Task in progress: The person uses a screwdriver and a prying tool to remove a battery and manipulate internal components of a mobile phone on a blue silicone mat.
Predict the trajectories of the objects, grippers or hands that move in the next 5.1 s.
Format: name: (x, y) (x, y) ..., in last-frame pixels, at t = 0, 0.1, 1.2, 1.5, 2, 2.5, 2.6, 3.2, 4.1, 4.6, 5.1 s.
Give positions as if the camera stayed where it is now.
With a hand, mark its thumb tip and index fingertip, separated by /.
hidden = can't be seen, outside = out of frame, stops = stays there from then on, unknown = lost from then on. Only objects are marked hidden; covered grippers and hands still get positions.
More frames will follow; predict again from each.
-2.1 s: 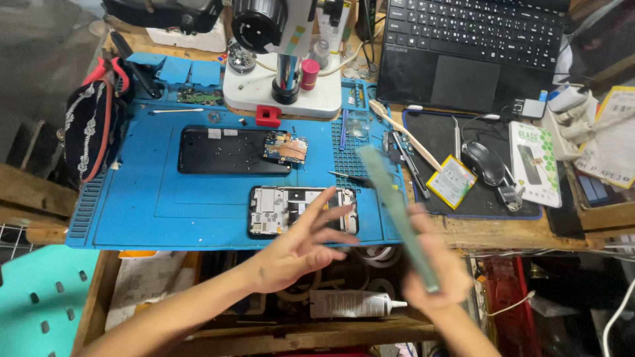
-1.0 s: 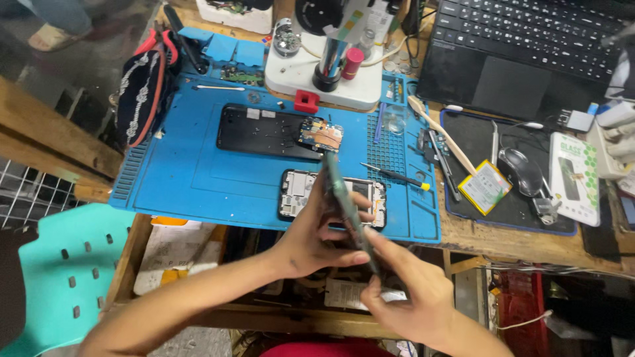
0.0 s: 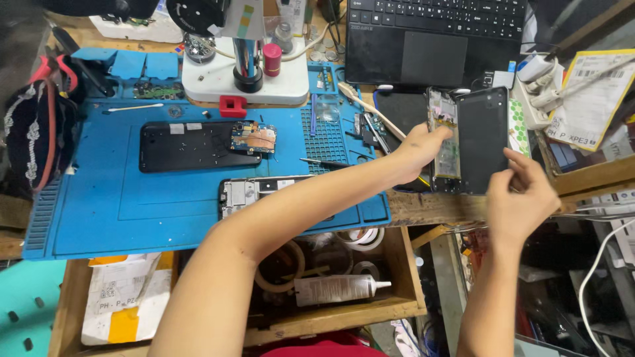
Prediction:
opened phone with yellow-edged battery: (443, 139) (443, 140) (444, 160) (443, 140) (442, 143) (444, 146) (446, 147) (461, 180) (276, 206) stops
dark green phone back cover: (483, 139) (491, 141) (507, 125) stops
silver phone frame without battery: (260, 192) (260, 192) (260, 192) (260, 192) (275, 204) (281, 195) (292, 184) (424, 105) (408, 114) stops
black screwdriver with yellow cap: (327, 164) (327, 164) (327, 164) (327, 164) (327, 164) (327, 164) (327, 164) (327, 164) (312, 162) (353, 143) (343, 171)
left hand: (449, 132)/(456, 132) (447, 133)/(453, 130) (408, 151)/(408, 143) (304, 201)/(309, 184) (252, 233)/(253, 190) (252, 224)/(254, 148) (262, 210)/(259, 130) (408, 120)/(420, 58) (363, 105)/(365, 63) (304, 240)/(328, 215) (288, 236)/(306, 217)
right hand: (506, 172)/(509, 153) (522, 170)/(519, 155) (457, 167)/(449, 148) (461, 146)/(455, 129) (452, 151)/(458, 132) (432, 168)/(472, 139) (433, 169)/(473, 142) (444, 218)/(507, 160) (323, 209)/(314, 159) (368, 148)/(369, 145) (353, 170)/(357, 169)

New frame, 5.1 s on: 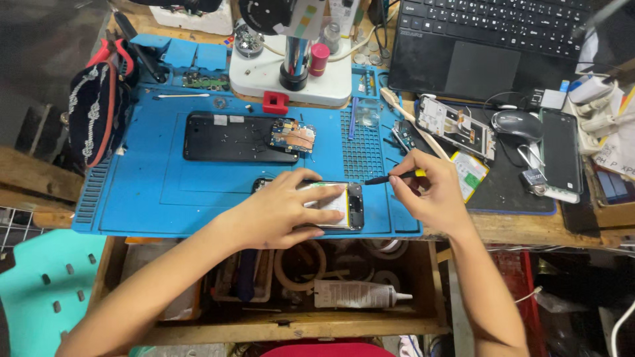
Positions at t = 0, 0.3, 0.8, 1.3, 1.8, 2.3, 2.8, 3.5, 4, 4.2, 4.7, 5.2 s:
black screwdriver with yellow cap: (385, 179) (387, 176) (379, 174) hidden hidden hidden (361, 172) (368, 172) (405, 162) (402, 163) (443, 152) (474, 176)
left hand: (319, 236)/(339, 220) (320, 235)/(339, 218) (318, 234)/(336, 218) (315, 235)/(335, 219) (316, 234)/(336, 217) (316, 235)/(334, 219) (330, 221)/(329, 206) (352, 192)/(352, 181) (347, 186)/(352, 181) (348, 190)/(354, 184) (346, 185)/(347, 179) (363, 140)/(372, 129)
right hand: (392, 179)/(396, 178) (396, 174)/(400, 174) (388, 172)/(393, 169) (359, 177)/(379, 172) (360, 177)/(378, 173) (358, 178)/(358, 175) (364, 181)/(351, 176) (375, 179)/(358, 180) (400, 174)/(390, 164) (399, 177)/(386, 168) (432, 162)/(434, 151) (466, 179)/(476, 171)

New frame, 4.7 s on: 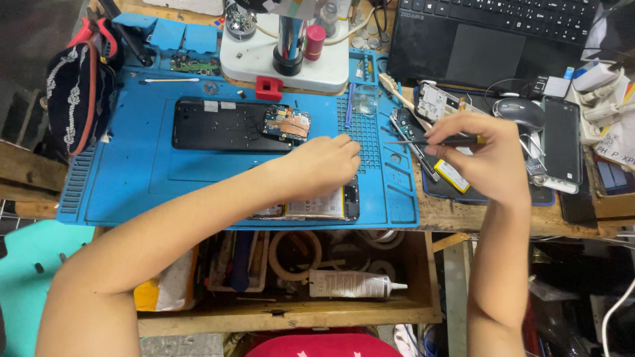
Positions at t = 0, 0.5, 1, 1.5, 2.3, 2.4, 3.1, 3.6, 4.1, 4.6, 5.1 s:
black screwdriver with yellow cap: (442, 141) (472, 166) (483, 154) (459, 156) (458, 158) (458, 158) (475, 162) (384, 163) (373, 164) (365, 165) (368, 158)
left hand: (341, 175)/(342, 169) (359, 128)/(368, 117) (352, 119)/(363, 111) (383, 100)/(383, 93) (385, 100)/(383, 96) (381, 105)/(382, 98) (393, 201)/(389, 201) (330, 211)/(329, 162) (321, 231)/(340, 190) (322, 225)/(338, 193) (321, 224)/(336, 194)
right hand: (430, 151)/(432, 140) (464, 169)/(474, 161) (493, 156)/(500, 155) (470, 157)/(478, 152) (466, 156)/(475, 151) (466, 156)/(474, 151) (489, 157)/(511, 146) (382, 168)/(413, 142) (370, 166)/(392, 138) (361, 169)/(374, 141) (358, 175)/(380, 138)

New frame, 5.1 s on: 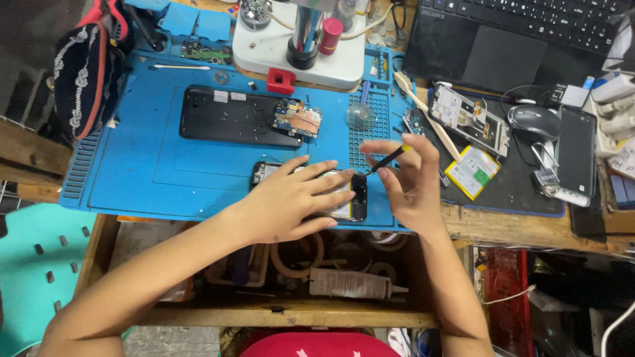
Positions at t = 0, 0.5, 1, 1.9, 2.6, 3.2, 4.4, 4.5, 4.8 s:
black screwdriver with yellow cap: (387, 160) (388, 161) (390, 158) (393, 158) (386, 162) (394, 156) (499, 166) (459, 168) (403, 175)
left hand: (331, 224)/(349, 194) (342, 180)/(353, 166) (356, 176)/(364, 162) (357, 187)/(365, 174) (357, 188)/(364, 174) (358, 185)/(364, 176) (397, 200)/(406, 191) (374, 201)/(387, 178) (328, 232)/(342, 170)
right hand: (374, 176)/(402, 140) (371, 174)/(403, 136) (372, 167)/(408, 126) (382, 171)/(416, 131) (377, 174)/(403, 137) (384, 168)/(418, 124) (478, 163)/(548, 157) (440, 168)/(499, 153) (388, 181)/(429, 152)

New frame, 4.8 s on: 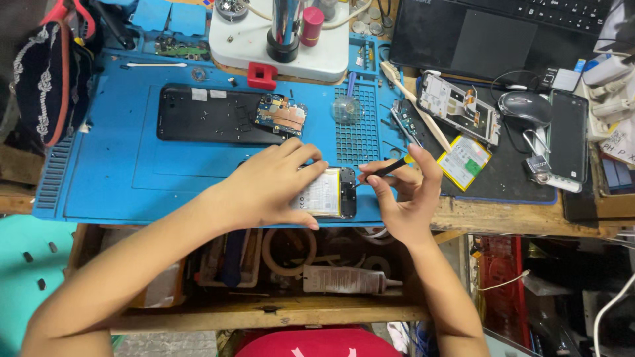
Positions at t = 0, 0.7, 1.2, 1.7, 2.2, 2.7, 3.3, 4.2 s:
black screwdriver with yellow cap: (386, 171) (374, 173) (373, 168) (372, 174) (377, 169) (379, 164) (391, 164) (427, 161)
left hand: (312, 231)/(324, 168) (310, 227)/(323, 172) (313, 227)/(326, 179) (313, 227)/(326, 178) (314, 228)/(328, 179) (316, 226)/(328, 178) (341, 201)/(351, 181) (357, 179)/(346, 166)
right hand: (372, 177)/(411, 145) (364, 182)/(387, 152) (363, 181)/(386, 143) (353, 197)/(384, 155) (361, 178)/(394, 138) (368, 180)/(397, 138) (377, 174)/(420, 133) (408, 164)/(468, 138)

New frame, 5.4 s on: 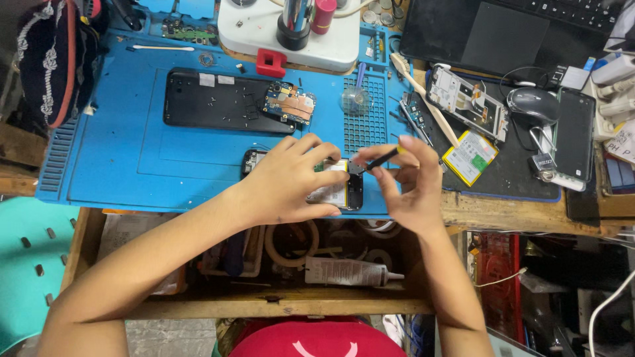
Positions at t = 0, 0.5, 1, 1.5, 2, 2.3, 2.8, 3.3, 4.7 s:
black screwdriver with yellow cap: (381, 160) (382, 161) (383, 155) (387, 152) (394, 149) (379, 173) (374, 180) (384, 171) (376, 179)
right hand: (372, 172)/(400, 139) (364, 171)/(400, 137) (371, 166)/(403, 127) (376, 167)/(405, 124) (384, 163)/(420, 115) (368, 181)/(370, 166) (362, 185)/(365, 169) (371, 180)/(374, 166) (362, 179)/(365, 168)

